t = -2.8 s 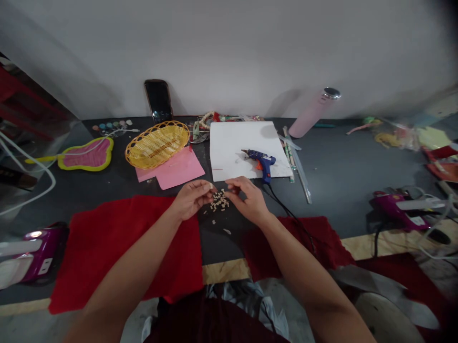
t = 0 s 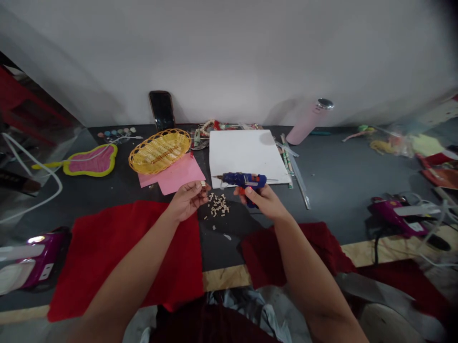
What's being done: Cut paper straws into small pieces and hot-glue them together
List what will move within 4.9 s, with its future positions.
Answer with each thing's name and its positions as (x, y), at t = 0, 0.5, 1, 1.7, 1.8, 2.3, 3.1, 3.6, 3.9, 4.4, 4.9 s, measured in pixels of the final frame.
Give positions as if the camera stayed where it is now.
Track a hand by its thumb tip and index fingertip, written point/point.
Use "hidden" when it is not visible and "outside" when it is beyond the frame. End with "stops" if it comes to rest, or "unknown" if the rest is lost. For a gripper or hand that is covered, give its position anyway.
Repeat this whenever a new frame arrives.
blue hot glue gun: (245, 180) (239, 185) (239, 185) (240, 186) (240, 186) (252, 170) stops
small glued cluster of straw pieces: (203, 184) (205, 184) (206, 185) (204, 184) (205, 184) (206, 185) (206, 183) (206, 184) (207, 183) (214, 191) (214, 192)
left hand: (202, 186)/(205, 187) (203, 186)/(204, 189) (204, 187)/(205, 190) (203, 187)/(205, 188) (203, 186)/(205, 189) (204, 186)/(206, 189) (203, 185)/(206, 187) (204, 186)/(207, 188) (205, 186)/(207, 188) (213, 193)/(215, 193) (213, 193)/(215, 194)
right hand: (245, 188)/(238, 193) (239, 193)/(234, 199) (239, 193)/(236, 201) (239, 193)/(236, 201) (239, 193)/(236, 201) (254, 177)/(250, 177) (243, 180)/(237, 181) (215, 201)/(215, 201) (216, 202)/(215, 202) (224, 192)/(220, 193) (221, 196)/(215, 195)

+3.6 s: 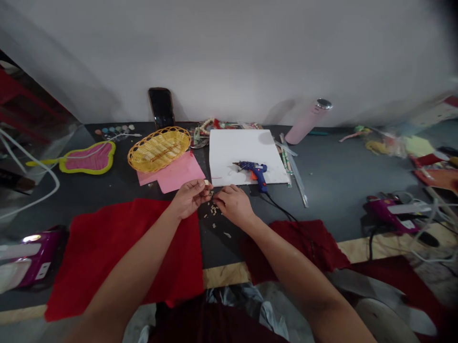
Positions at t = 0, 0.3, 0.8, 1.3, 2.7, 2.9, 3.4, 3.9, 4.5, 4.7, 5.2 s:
blue hot glue gun: (255, 170) (255, 170) (255, 170) (255, 170) (255, 170) (255, 170) (255, 170) (260, 164) (245, 179) stops
small glued cluster of straw pieces: (207, 182) (208, 182) (215, 189) (215, 191) (213, 190) (208, 184) (205, 185) (206, 184) (207, 185) (208, 187) (209, 189)
left hand: (205, 184)/(208, 186) (206, 184)/(208, 186) (214, 191)/(215, 192) (214, 191)/(216, 192) (212, 190)/(214, 191) (205, 184)/(208, 188) (204, 185)/(206, 187) (204, 184)/(206, 187) (205, 186)/(208, 188) stops
right hand: (216, 199)/(215, 199) (216, 201)/(216, 201) (225, 191)/(221, 191) (222, 194)/(216, 193) (226, 190)/(223, 190) (237, 185)/(232, 182) (254, 179)/(262, 175) (262, 176)/(260, 175) (250, 187)/(242, 188) (248, 189)/(241, 189) (247, 189)/(242, 191)

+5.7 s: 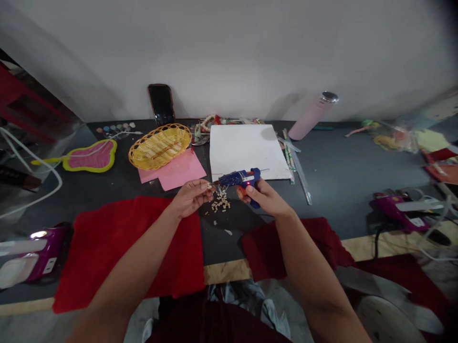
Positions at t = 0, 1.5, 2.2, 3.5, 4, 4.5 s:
blue hot glue gun: (243, 178) (249, 173) (265, 168) stops
small glued cluster of straw pieces: (210, 186) (210, 186) (205, 181) (215, 191) (217, 194) (217, 195)
left hand: (208, 185)/(210, 186) (209, 186)/(212, 188) (203, 181)/(206, 183) (214, 191)/(216, 191) (216, 194)/(218, 194) (216, 196)/(218, 195)
right hand: (248, 187)/(244, 188) (253, 179)/(248, 177) (273, 169)/(277, 167) (228, 189)/(224, 189) (223, 194)/(220, 197) (224, 196)/(219, 192)

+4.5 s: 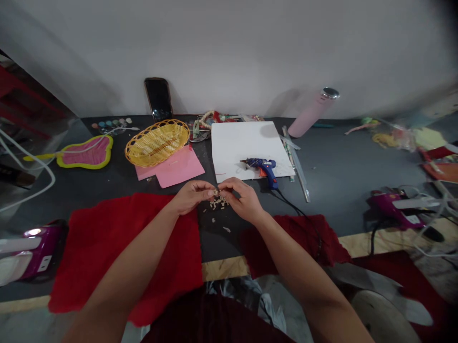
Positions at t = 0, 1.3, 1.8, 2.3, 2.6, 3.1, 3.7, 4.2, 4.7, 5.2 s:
right hand: (222, 194)/(218, 189) (218, 198)/(215, 178) (221, 193)/(214, 187) (222, 192)/(214, 186) (221, 192)/(216, 188) (249, 177)/(246, 186) (223, 191)/(218, 188) (229, 186)/(225, 188) (221, 190)/(219, 192) (237, 181)/(238, 192)

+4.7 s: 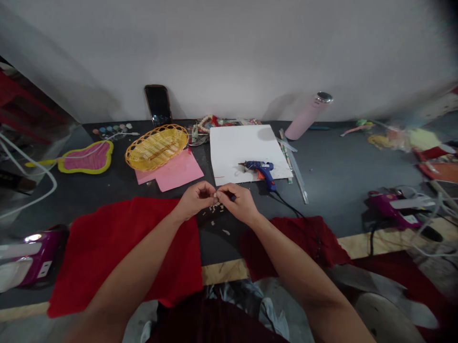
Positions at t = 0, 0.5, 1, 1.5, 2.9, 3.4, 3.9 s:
yellow woven basket: (157, 147) (157, 147) (157, 147) (157, 147) (157, 147) (158, 146) (165, 140)
left hand: (219, 201)/(214, 195) (215, 194)/(210, 190) (216, 199)/(218, 189) (215, 197)/(217, 191) (219, 202)/(220, 184) (165, 167)/(164, 155) (159, 166)/(158, 164)
right hand: (220, 193)/(218, 195) (235, 184)/(236, 195) (218, 194)/(216, 192) (217, 195)/(216, 194) (219, 194)/(218, 196) stops

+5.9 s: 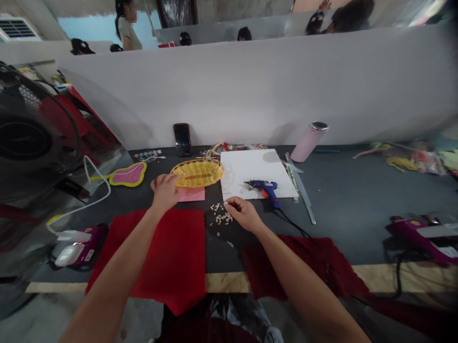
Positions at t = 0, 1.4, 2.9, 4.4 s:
small glued cluster of straw pieces: (226, 204) (222, 208) (221, 209) (217, 204)
left hand: (178, 191)/(182, 178) (221, 211)/(223, 209) (220, 211)/(224, 207) (217, 208)/(217, 200)

